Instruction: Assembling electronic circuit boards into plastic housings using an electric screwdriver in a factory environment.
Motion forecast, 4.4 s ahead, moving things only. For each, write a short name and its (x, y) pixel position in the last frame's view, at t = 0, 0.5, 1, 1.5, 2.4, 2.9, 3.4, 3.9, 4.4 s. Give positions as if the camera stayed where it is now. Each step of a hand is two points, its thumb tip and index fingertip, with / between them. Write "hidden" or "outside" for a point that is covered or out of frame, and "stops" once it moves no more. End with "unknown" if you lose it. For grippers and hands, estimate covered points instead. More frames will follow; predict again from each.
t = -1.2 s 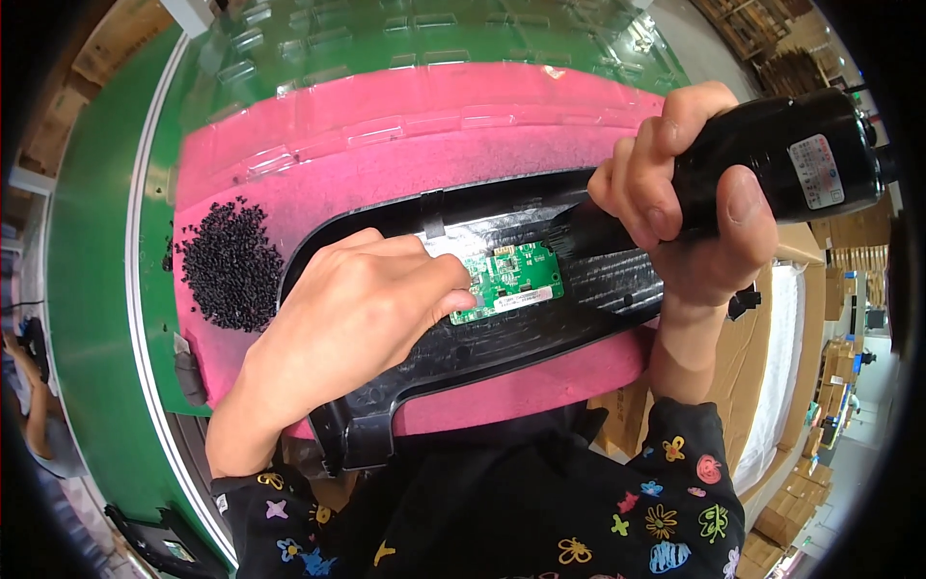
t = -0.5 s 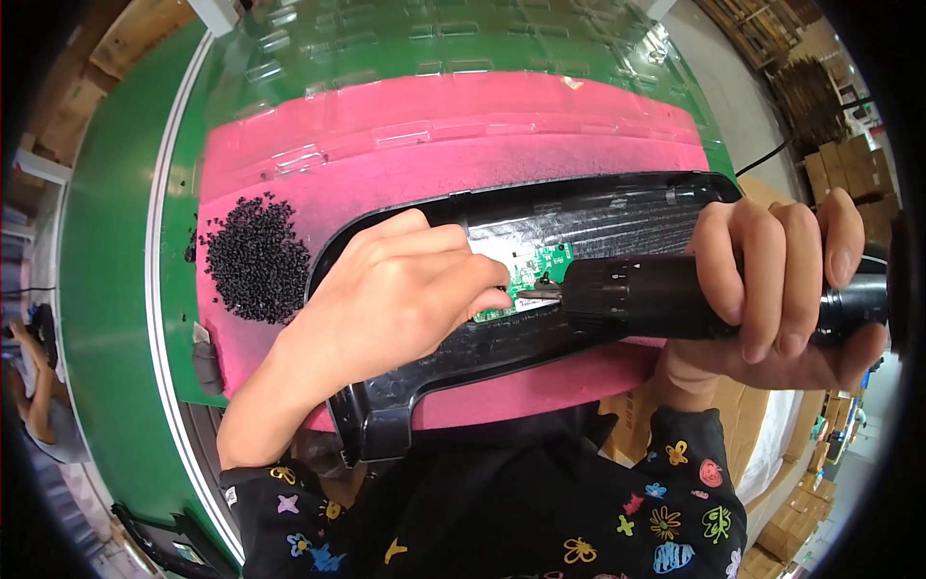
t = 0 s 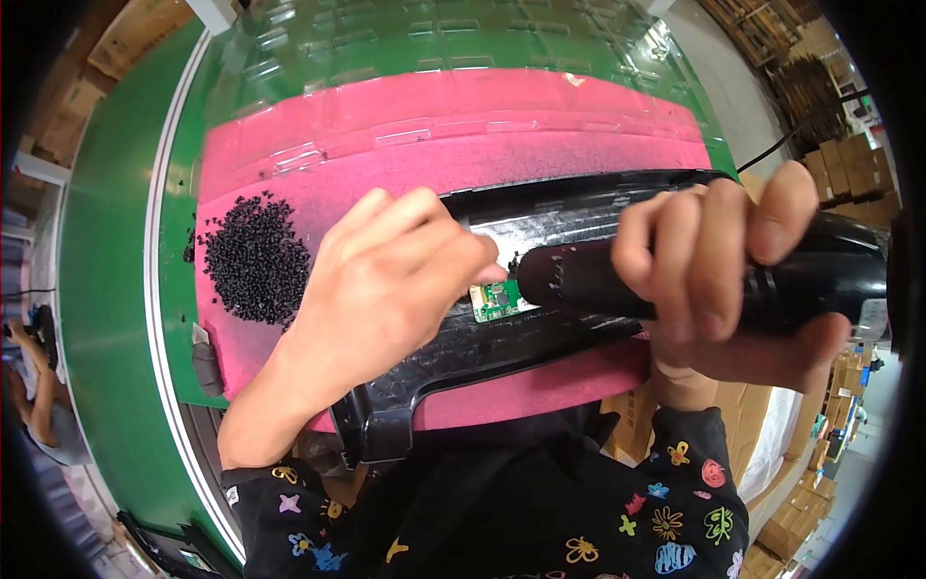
black electric screwdriver: (709, 275) (653, 210) (648, 226) (686, 254) (668, 308) (743, 306) (746, 256) (736, 252) (716, 302)
left hand: (467, 275)/(465, 264) (437, 217)/(411, 221) (443, 267)/(432, 257) (472, 287)/(466, 264) (446, 273)/(474, 227) (498, 371)/(503, 186) (374, 219)/(341, 166) (393, 196)/(374, 161) (489, 333)/(493, 285)
right hand: (839, 353)/(773, 235) (677, 230)/(593, 158) (732, 281)/(609, 167) (839, 301)/(726, 196) (716, 503)/(622, 282) (854, 409)/(805, 274) (799, 299)/(723, 214) (784, 290)/(709, 209) (859, 376)/(803, 269)

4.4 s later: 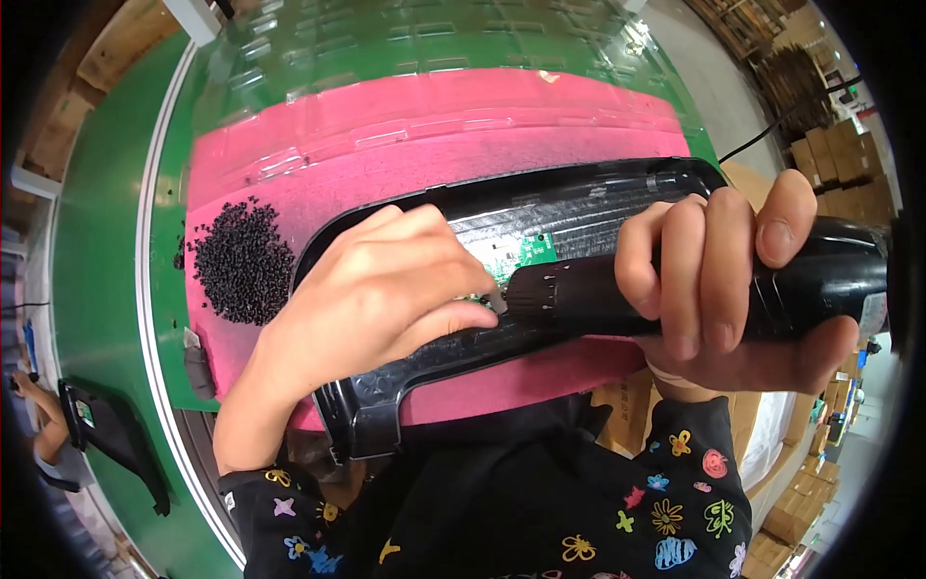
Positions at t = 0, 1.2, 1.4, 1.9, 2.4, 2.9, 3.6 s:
black electric screwdriver: (702, 284) (608, 141) (687, 172) (632, 122) (666, 157) (774, 284) (693, 242)
black plastic housing with green circuit board: (506, 268) (506, 268) (506, 268) (506, 268) (506, 268) (529, 168) (77, 378)
left hand: (475, 323)/(478, 276) (360, 222)/(367, 190) (400, 229)/(396, 192) (391, 229)/(375, 192) (382, 225)/(377, 191) (153, 319)/(143, 298) (89, 412)/(94, 400)
right hand: (854, 344)/(785, 237) (643, 256)/(635, 197) (683, 269)/(653, 213) (606, 230)/(596, 176) (612, 273)/(605, 228) (821, 255)/(798, 244) (689, 149)/(708, 107)

